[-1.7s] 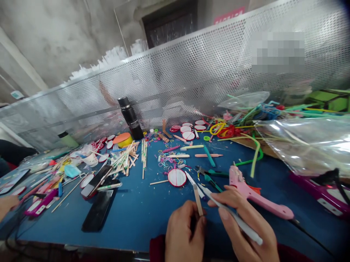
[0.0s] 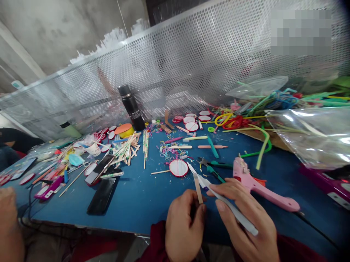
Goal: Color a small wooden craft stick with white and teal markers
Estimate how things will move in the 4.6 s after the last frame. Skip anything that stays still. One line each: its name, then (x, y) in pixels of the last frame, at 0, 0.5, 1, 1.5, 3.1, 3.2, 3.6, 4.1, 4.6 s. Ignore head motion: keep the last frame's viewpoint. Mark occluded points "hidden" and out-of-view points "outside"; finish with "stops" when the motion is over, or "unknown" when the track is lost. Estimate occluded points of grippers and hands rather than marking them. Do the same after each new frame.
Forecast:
small wooden craft stick: (199, 190) (198, 191) (198, 190) (199, 191) hidden (196, 190) (194, 185) stops
white marker: (228, 205) (229, 207) (228, 207) (230, 209) hidden (225, 214) (226, 202) (215, 194) (218, 198)

